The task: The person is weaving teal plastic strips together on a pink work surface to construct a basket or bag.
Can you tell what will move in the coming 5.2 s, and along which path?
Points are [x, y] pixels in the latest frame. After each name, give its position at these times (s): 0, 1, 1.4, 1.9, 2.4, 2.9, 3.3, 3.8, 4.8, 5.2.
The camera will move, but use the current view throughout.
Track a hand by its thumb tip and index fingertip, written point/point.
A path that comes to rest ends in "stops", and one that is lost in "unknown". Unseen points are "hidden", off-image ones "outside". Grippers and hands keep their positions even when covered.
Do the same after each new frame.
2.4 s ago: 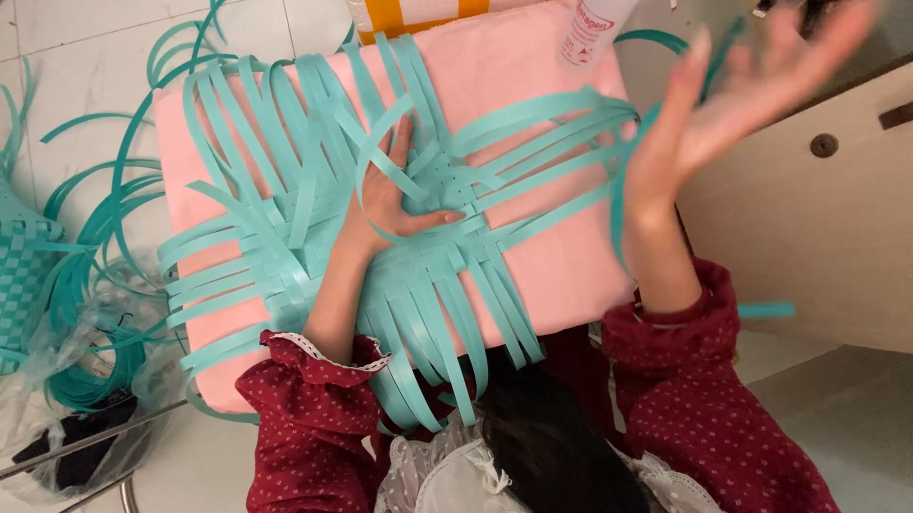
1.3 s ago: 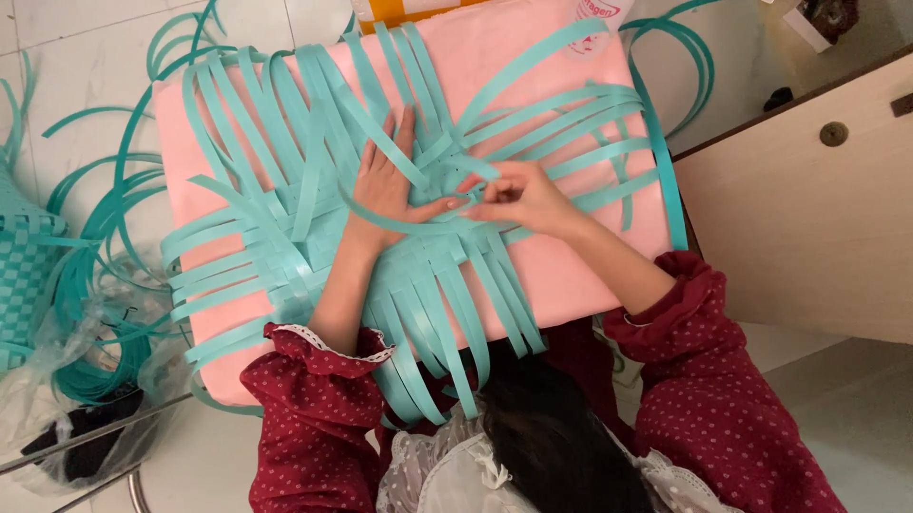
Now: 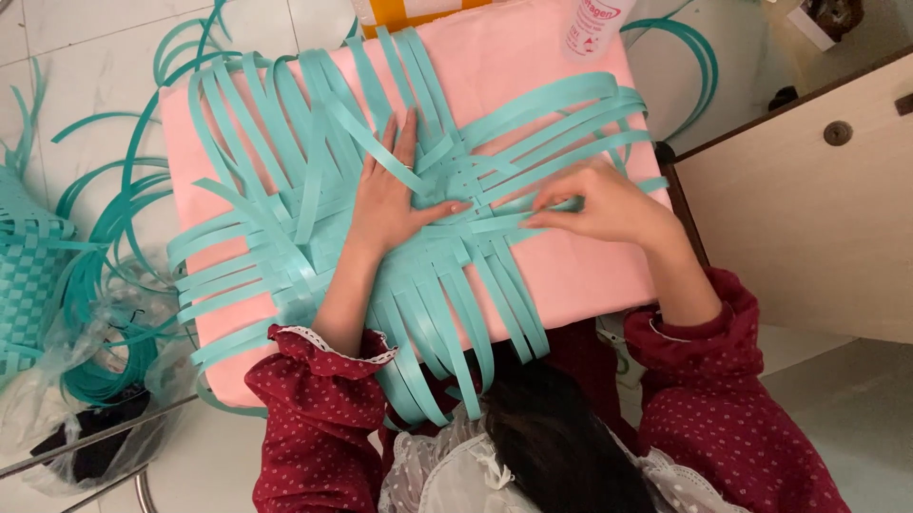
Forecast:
left hand: [467, 207]/[411, 112] [444, 180]/[401, 123] [406, 153]/[384, 120] [453, 176]/[413, 117] [398, 158]/[377, 174] [392, 182]/[412, 146] [404, 177]/[404, 161] [401, 162]/[403, 149] [411, 160]/[391, 157] [403, 163]/[390, 163]
right hand: [528, 230]/[530, 215] [485, 226]/[505, 227] [513, 152]/[519, 128] [578, 109]/[592, 77] [580, 65]/[537, 14] [498, 101]/[468, 82] [486, 120]/[461, 108] [432, 149]/[452, 138] [449, 148]/[458, 142] [440, 147]/[442, 148]

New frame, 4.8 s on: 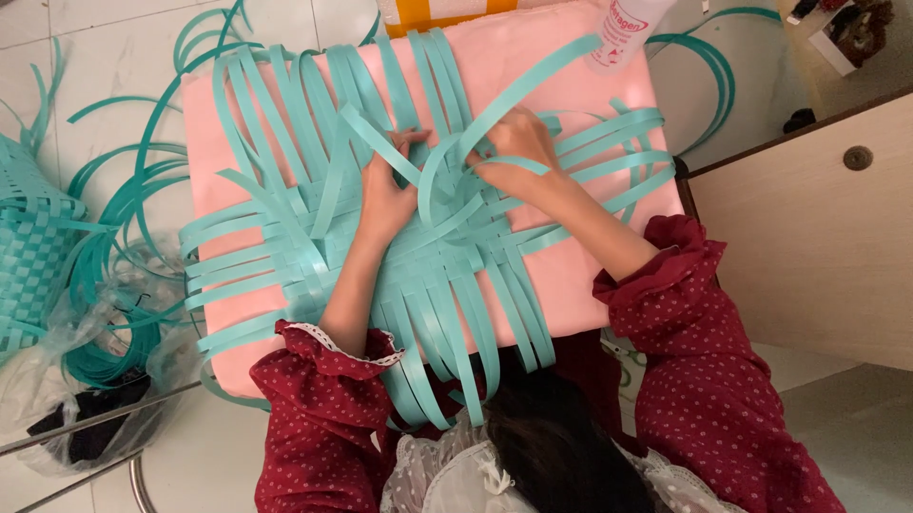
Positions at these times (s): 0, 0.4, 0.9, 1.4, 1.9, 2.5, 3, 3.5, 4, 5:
left hand: [433, 161]/[413, 158] [424, 164]/[412, 163] [411, 158]/[406, 151] [413, 153]/[416, 146] [419, 153]/[421, 136] [397, 132]/[413, 123] [385, 147]/[376, 131] [341, 170]/[322, 173] [278, 161]/[279, 120] [421, 155]/[412, 119]
right hand: [470, 151]/[480, 146] [462, 150]/[464, 151] [455, 158]/[449, 137] [526, 125]/[515, 128] [507, 120]/[496, 128] [461, 148]/[482, 148] [479, 151]/[489, 143] [452, 162]/[487, 137] [450, 158]/[488, 142] [467, 141]/[477, 127]

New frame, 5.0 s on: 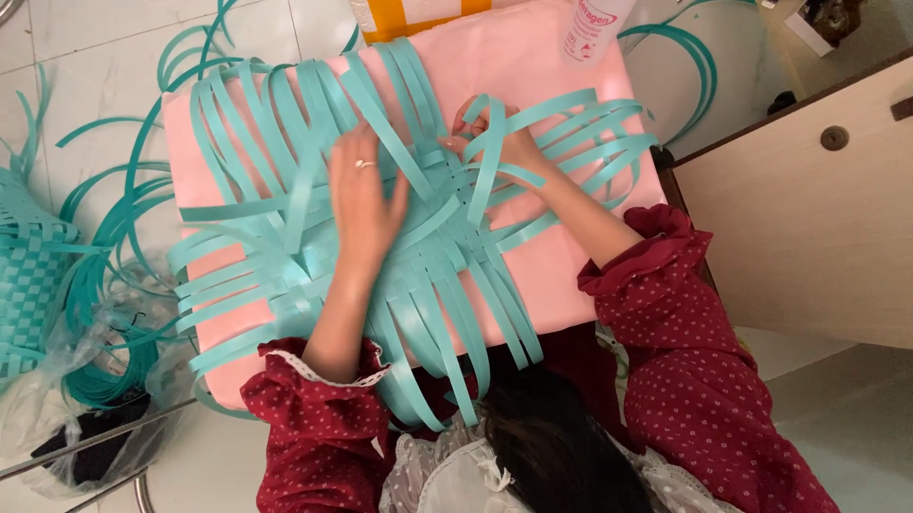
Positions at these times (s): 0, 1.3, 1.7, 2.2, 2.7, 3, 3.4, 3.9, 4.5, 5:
left hand: [397, 163]/[385, 129] [437, 172]/[402, 121] [439, 173]/[404, 123] [432, 177]/[402, 125] [429, 191]/[415, 134] [444, 181]/[388, 122] [440, 181]/[392, 125] [427, 188]/[420, 170] [431, 187]/[404, 151] [444, 179]/[377, 118]
right hand: [444, 146]/[454, 132] [451, 144]/[455, 143] [457, 147]/[461, 147] [441, 152]/[439, 153] [424, 170]/[439, 160] [440, 160]/[446, 152] [445, 145]/[453, 140] [460, 139]/[457, 138] [471, 131]/[471, 133] [588, 114]/[548, 103]

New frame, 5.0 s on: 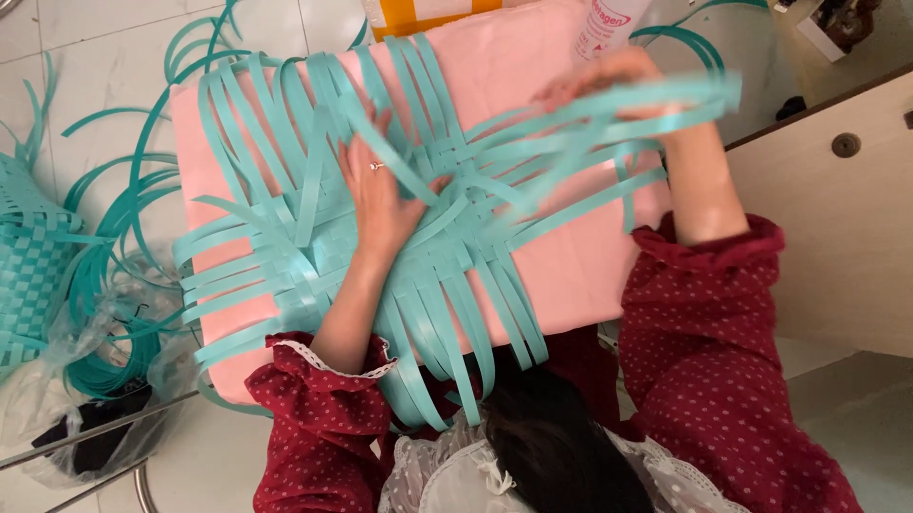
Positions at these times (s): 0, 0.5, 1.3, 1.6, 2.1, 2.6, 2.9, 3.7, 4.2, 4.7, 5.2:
left hand: [454, 176]/[389, 113] [513, 239]/[524, 188] [510, 268]/[534, 204] [515, 267]/[533, 206] [514, 263]/[533, 205] [515, 265]/[533, 207] [513, 262]/[532, 206] [512, 260]/[532, 208] [514, 260]/[532, 208] [515, 260]/[532, 209] [342, 165]/[381, 136]
right hand: [602, 115]/[562, 102] [571, 199]/[543, 194] [565, 113]/[558, 84] [547, 121]/[559, 89] [672, 51]/[699, 14] [470, 115]/[484, 111] [474, 120]/[483, 122] [459, 129]/[467, 135] [456, 136]/[463, 141] [449, 138]/[460, 132] [481, 122]/[445, 97]

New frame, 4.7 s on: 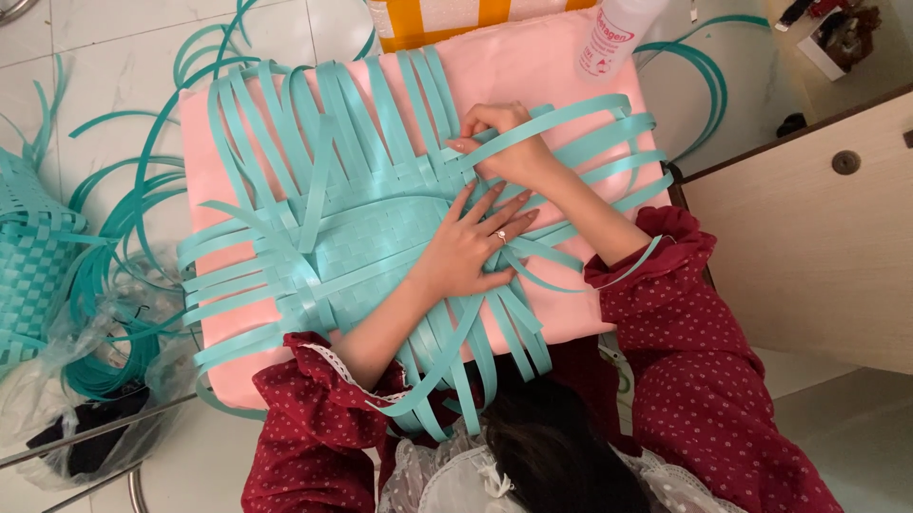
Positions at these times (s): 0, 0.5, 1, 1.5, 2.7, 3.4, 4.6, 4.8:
left hand: [518, 265]/[536, 215] [352, 167]/[390, 141] [394, 148]/[360, 126] [346, 145]/[371, 133] [385, 152]/[374, 128] [348, 178]/[335, 154] [406, 149]/[370, 99] [403, 146]/[372, 102]
right hand: [455, 145]/[465, 139] [487, 130]/[452, 104] [470, 125]/[441, 106] [486, 110]/[481, 113] [447, 140]/[471, 119] [453, 139]/[460, 129] [460, 145]/[435, 146] [453, 151]/[430, 157]

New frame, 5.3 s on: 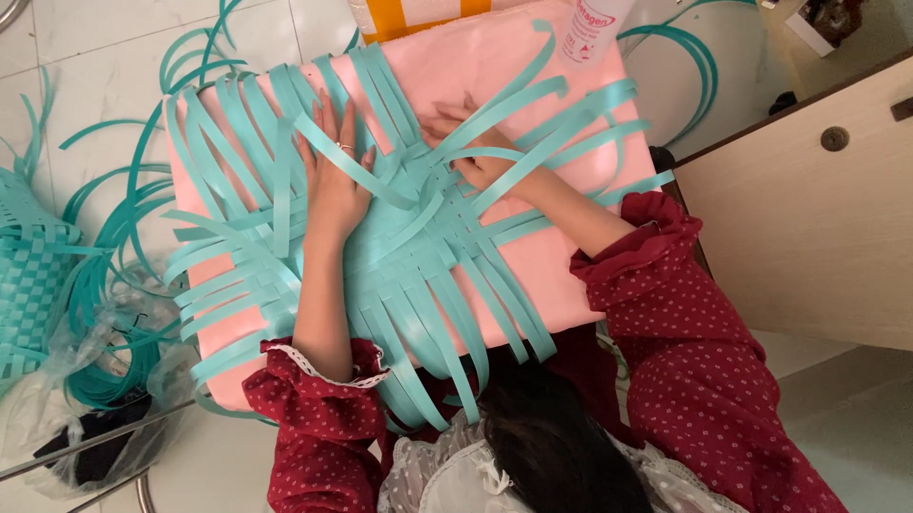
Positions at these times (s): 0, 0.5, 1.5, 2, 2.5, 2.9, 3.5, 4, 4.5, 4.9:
left hand: [370, 149]/[350, 100] [302, 149]/[261, 91] [426, 260]/[434, 213] [452, 274]/[456, 231] [456, 276]/[474, 247] [452, 277]/[478, 255] [455, 279]/[450, 268] [453, 284]/[452, 269] [443, 280]/[451, 271] [440, 275]/[440, 265]
right hand: [451, 146]/[419, 136] [506, 136]/[512, 140] [488, 250]/[496, 226] [585, 216]/[592, 195] [644, 192]/[656, 168] [535, 236]/[553, 232] [528, 231]/[540, 240] [519, 233]/[534, 248] [511, 241]/[523, 247] [467, 258]/[485, 241]

